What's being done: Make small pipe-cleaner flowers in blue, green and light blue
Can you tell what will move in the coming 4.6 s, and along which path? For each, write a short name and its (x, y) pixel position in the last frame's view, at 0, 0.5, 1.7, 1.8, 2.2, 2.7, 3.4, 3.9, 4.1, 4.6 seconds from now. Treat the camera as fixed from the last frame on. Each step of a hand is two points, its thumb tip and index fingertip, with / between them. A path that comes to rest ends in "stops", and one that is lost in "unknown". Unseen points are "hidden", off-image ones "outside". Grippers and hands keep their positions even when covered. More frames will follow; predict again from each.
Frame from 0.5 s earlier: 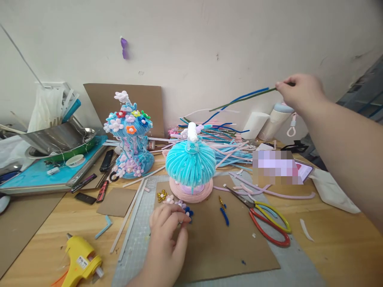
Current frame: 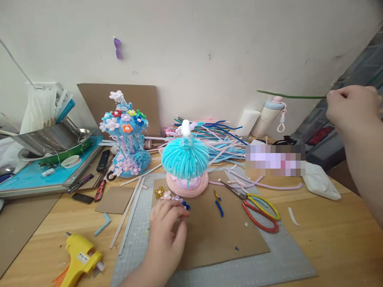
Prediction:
green pipe cleaner: hidden (264, 232) (236, 249) (243, 251) (237, 261) (218, 219) (224, 226) (225, 224) stops
pair of translucent glue sticks: (127, 213) (127, 213) (127, 213) (127, 213) (127, 213) (127, 213) (133, 213) (121, 274) (146, 258) (162, 245)
left hand: (181, 218)/(189, 217) (191, 218)/(201, 207) (169, 260)/(162, 284) (171, 261)/(165, 286) (195, 266)/outside (142, 206)/(134, 205) (133, 211)/(131, 213) (152, 215)/(156, 213) (165, 222)/(171, 221) (169, 226)/(175, 223)

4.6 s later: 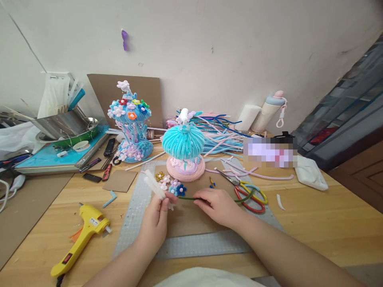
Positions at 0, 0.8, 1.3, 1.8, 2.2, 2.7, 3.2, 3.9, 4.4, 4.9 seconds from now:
green pipe cleaner: (215, 200) (207, 208) (205, 210) (200, 213) (200, 211) (198, 210) (197, 210) (236, 210) (191, 211) (197, 227)
pair of translucent glue sticks: (157, 190) (191, 195) (192, 198) (194, 200) (195, 202) (191, 199) (189, 198) (186, 212) (182, 209) (197, 239)
left hand: (166, 199)/(171, 197) (191, 204)/(191, 219) (192, 204)/(192, 221) (194, 207)/(194, 223) (194, 206)/(193, 223) (193, 204)/(190, 221) (191, 201)/(189, 218) (195, 209)/(191, 224) (188, 203)/(188, 223) (202, 234)/(194, 255)
right hand: (197, 201)/(193, 200) (196, 209)/(193, 212) (192, 205)/(192, 203) (193, 204)/(194, 204) (194, 210)/(196, 206) (192, 210)/(193, 207) (193, 212)/(195, 217) (199, 211)/(202, 217) (196, 215)/(196, 221) (199, 225)/(204, 227)

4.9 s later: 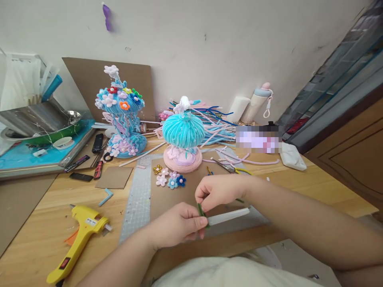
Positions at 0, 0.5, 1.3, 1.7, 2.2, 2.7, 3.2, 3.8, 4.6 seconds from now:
green pipe cleaner: (203, 213) (196, 195) (205, 221) (196, 201) (198, 199) (198, 199) (198, 198) (206, 223) (197, 195)
pair of translucent glue sticks: (209, 221) (197, 193) (211, 226) (196, 204) (198, 199) (198, 199) (198, 198) (214, 226) (197, 195)
left hand: (209, 218)/(203, 238) (195, 191)/(196, 209) (210, 221)/(201, 242) (197, 194)/(196, 214) (195, 192)/(200, 212) (194, 192)/(200, 213) (194, 191)/(199, 213) (210, 220)/(201, 242) (190, 188)/(194, 209)
right hand: (205, 211)/(209, 212) (208, 200)/(206, 206) (210, 218)/(212, 221) (206, 202)/(209, 209) (205, 202)/(207, 212) (205, 203)/(209, 212) (203, 201)/(204, 207) (212, 220)/(214, 222) (204, 196)/(206, 198)

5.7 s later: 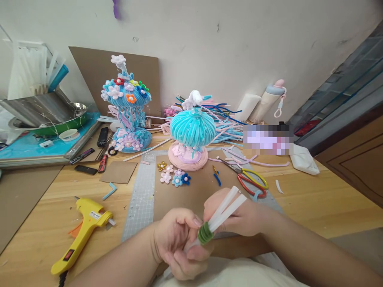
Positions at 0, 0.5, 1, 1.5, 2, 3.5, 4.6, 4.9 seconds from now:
green pipe cleaner: (205, 233) (196, 192) (199, 195) (201, 196) (198, 193) (205, 191) (202, 182) (213, 189)
pair of translucent glue sticks: (209, 228) (193, 207) (190, 210) (190, 211) (188, 209) (195, 203) (200, 190) (210, 191)
left hand: (205, 220)/(190, 255) (203, 190)/(197, 201) (203, 188)/(199, 201) (198, 187)/(199, 199) (196, 185)/(196, 198) (201, 189)/(196, 201) (205, 191)/(204, 196) (207, 200)/(210, 206)
right hand: (210, 231)/(207, 235) (200, 195)/(203, 205) (200, 195)/(204, 206) (206, 199)/(203, 203) (202, 197)/(198, 197) (202, 195)/(207, 201) (206, 183)/(205, 186) (207, 194)/(205, 190)

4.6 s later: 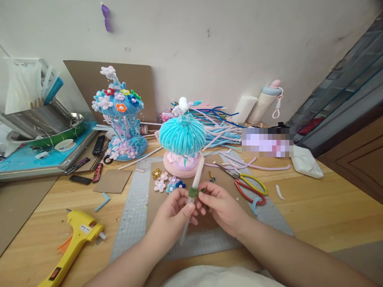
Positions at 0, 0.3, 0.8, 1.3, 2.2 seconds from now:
green pipe cleaner: (193, 193) (204, 200) (202, 212) (204, 214) (197, 220)
pair of translucent glue sticks: (191, 202) (202, 202) (198, 217) (198, 223) (192, 225)
left hand: (196, 203)/(196, 208) (198, 212)/(202, 218) (195, 230)/(201, 234) (191, 235)/(194, 249) (181, 238)/(181, 252)
right hand: (197, 194)/(197, 196) (198, 206)/(197, 201) (195, 220)/(197, 216) (198, 219)/(199, 215) (195, 221)/(192, 216)

